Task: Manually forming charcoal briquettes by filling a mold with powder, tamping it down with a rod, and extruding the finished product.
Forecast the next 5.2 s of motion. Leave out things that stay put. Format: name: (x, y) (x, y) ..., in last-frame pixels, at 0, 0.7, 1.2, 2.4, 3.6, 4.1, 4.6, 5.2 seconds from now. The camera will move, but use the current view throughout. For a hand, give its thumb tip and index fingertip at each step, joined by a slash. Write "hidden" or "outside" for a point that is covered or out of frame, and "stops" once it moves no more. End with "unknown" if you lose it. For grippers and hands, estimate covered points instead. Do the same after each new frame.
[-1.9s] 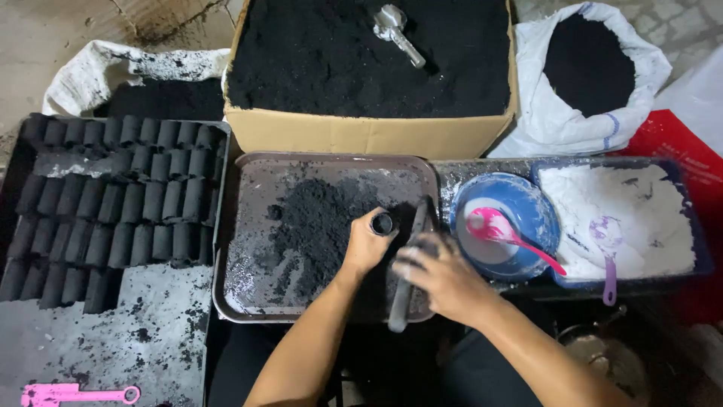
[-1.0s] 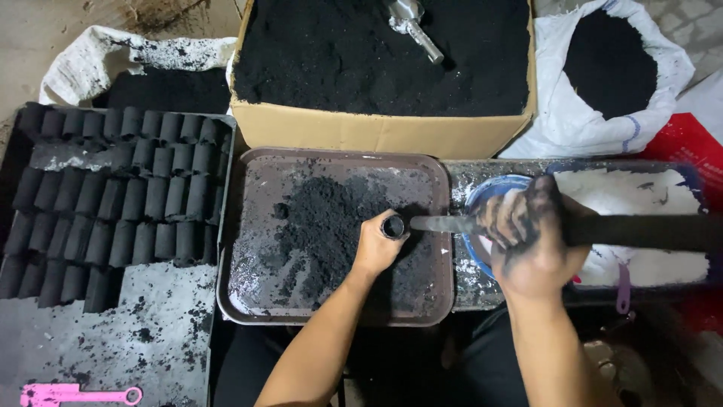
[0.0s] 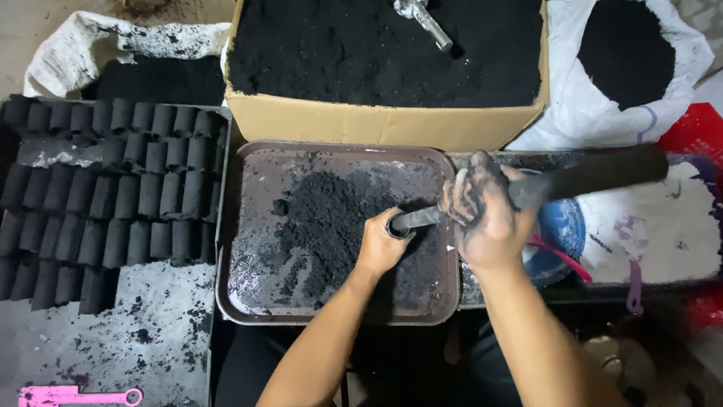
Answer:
long dark metal tamping rod: (525, 192) (486, 152) (451, 198) (486, 175) (530, 238) (511, 193) (491, 159) (527, 192)
right hand: (479, 174)/(488, 174) (428, 156)/(440, 144) (395, 181)/(415, 169) (428, 175)/(440, 157) (481, 208)/(487, 203) (452, 177)/(455, 175) (437, 153)/(431, 163) (480, 166)/(473, 189)

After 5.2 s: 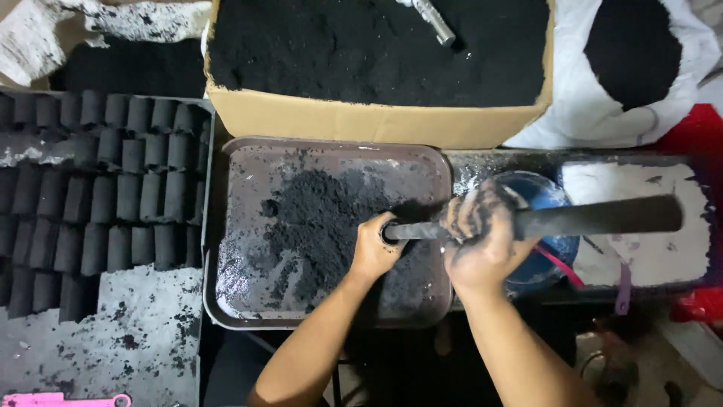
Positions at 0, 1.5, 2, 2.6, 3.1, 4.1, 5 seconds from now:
long dark metal tamping rod: (531, 223) (502, 169) (485, 201) (559, 283) (541, 260) (457, 264) (505, 309)
right hand: (481, 191)/(474, 216) (431, 165)/(440, 203) (427, 197)/(422, 200) (515, 254)/(525, 249) (499, 240)/(493, 235) (398, 229)/(409, 224) (431, 276)/(435, 269)

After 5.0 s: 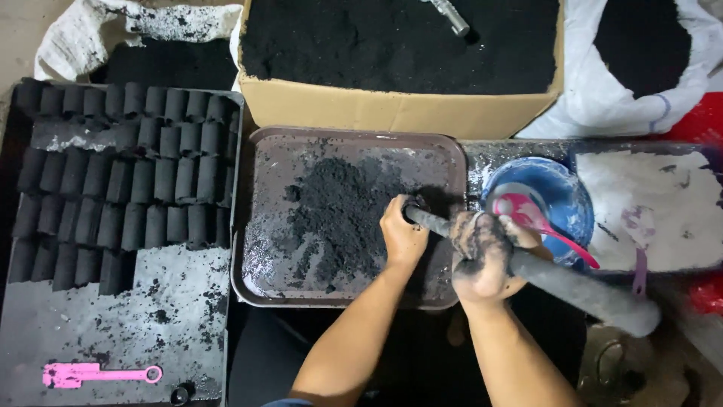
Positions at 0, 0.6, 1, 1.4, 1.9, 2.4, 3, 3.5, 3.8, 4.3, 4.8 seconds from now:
long dark metal tamping rod: (525, 266) (519, 145) (483, 129) (483, 233) (492, 190) (556, 174) (530, 181) (487, 150) (518, 158) (504, 138) (514, 168)
left hand: (420, 208)/(417, 207) (424, 205)/(415, 206) (424, 205)/(414, 205) (423, 200)/(416, 205) (427, 215)/(419, 210) (428, 226)/(421, 220) (432, 227)/(416, 222) (425, 226)/(409, 202) (424, 212)/(407, 208) (421, 226)/(418, 218) (423, 226)/(413, 219)
right hand: (454, 240)/(457, 232) (462, 152)/(468, 159) (426, 145)/(432, 149) (408, 180)/(429, 182) (427, 177)/(436, 177) (513, 156)/(497, 161) (483, 191)/(502, 166) (435, 164)/(462, 135) (463, 159)/(463, 154) (441, 157)/(446, 141) (478, 176)/(479, 152)

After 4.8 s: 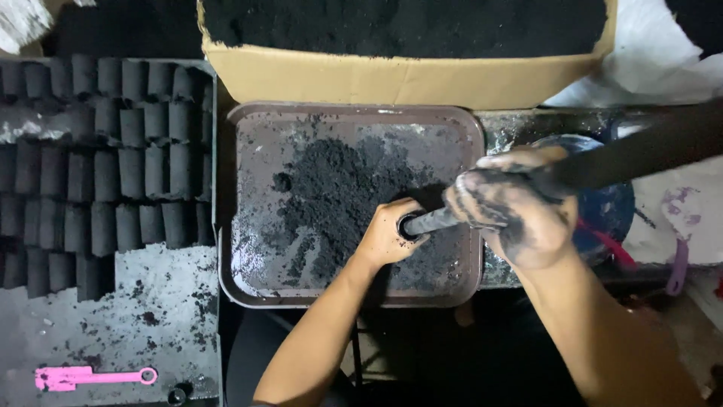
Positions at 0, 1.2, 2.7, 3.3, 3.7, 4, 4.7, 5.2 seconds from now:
long dark metal tamping rod: (559, 179) (553, 272) (530, 253) (575, 325) (580, 334) (570, 258) (529, 219) (575, 233)
left hand: (432, 231)/(421, 223) (413, 244)/(416, 220) (422, 234)/(421, 219) (422, 235)/(422, 228) (423, 239)/(422, 230) (425, 237)/(421, 233) (420, 228)/(417, 228) (424, 238)/(421, 236)
right hand: (508, 187)/(511, 155) (494, 251)/(512, 234) (518, 237)/(517, 261) (545, 291)/(567, 303) (532, 291)/(535, 281) (515, 238)/(516, 243) (462, 224)/(461, 220) (466, 226)/(463, 214)

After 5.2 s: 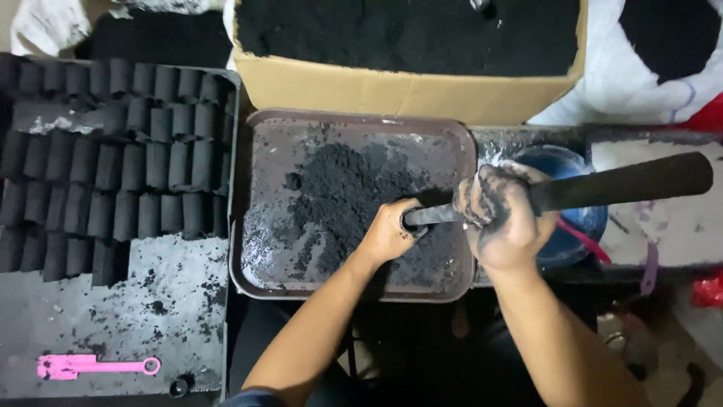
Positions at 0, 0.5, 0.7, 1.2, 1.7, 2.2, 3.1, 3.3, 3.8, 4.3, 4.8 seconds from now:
long dark metal tamping rod: (551, 194) (498, 149) (519, 163) (522, 254) (556, 288) (544, 258) (508, 185) (530, 242) (605, 300) (588, 306) (531, 264)
left hand: (425, 224)/(423, 221) (421, 232)/(415, 224) (421, 230)/(413, 223) (419, 224)/(420, 214) (420, 216)/(416, 208) (418, 212)/(415, 210) (418, 213)/(414, 208) (415, 216)/(413, 212) (418, 225)/(418, 215) (423, 227)/(415, 231) (418, 224)/(413, 221)
right hand: (465, 195)/(462, 185) (445, 160)/(437, 146) (468, 171)/(475, 145) (467, 226)/(478, 237) (512, 254)/(520, 256) (508, 231)/(487, 241) (474, 183)/(488, 169) (503, 226)/(519, 227) (590, 283)/(600, 276) (627, 314)/(625, 319) (511, 239)/(519, 232)

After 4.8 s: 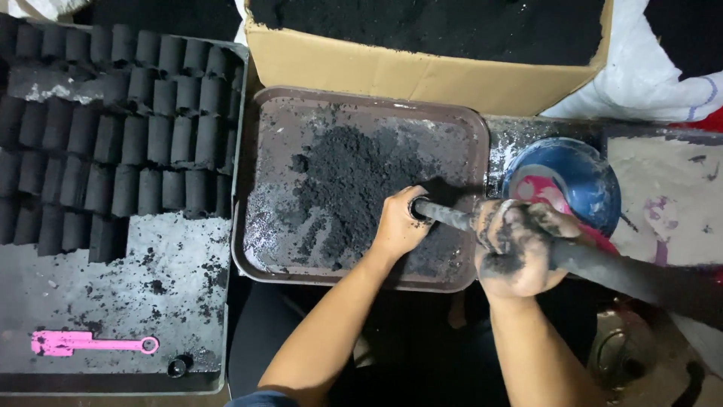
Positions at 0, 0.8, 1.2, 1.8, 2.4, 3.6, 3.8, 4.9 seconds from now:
long dark metal tamping rod: (561, 253) (527, 162) (523, 248) (578, 204) (547, 183) (550, 190) (547, 202) (551, 198)
left hand: (433, 210)/(428, 207) (429, 208)/(429, 200) (425, 208)/(428, 201) (434, 221)/(429, 218) (432, 228)/(433, 217) (400, 208)/(406, 196) (410, 235)/(407, 195) (432, 216)/(425, 208)
right hand: (541, 226)/(551, 219) (508, 164)/(509, 145) (467, 221)/(484, 233) (532, 185)/(541, 189) (498, 189)/(512, 161) (518, 172)/(522, 175) (507, 185)/(505, 197) (602, 196)/(603, 220)

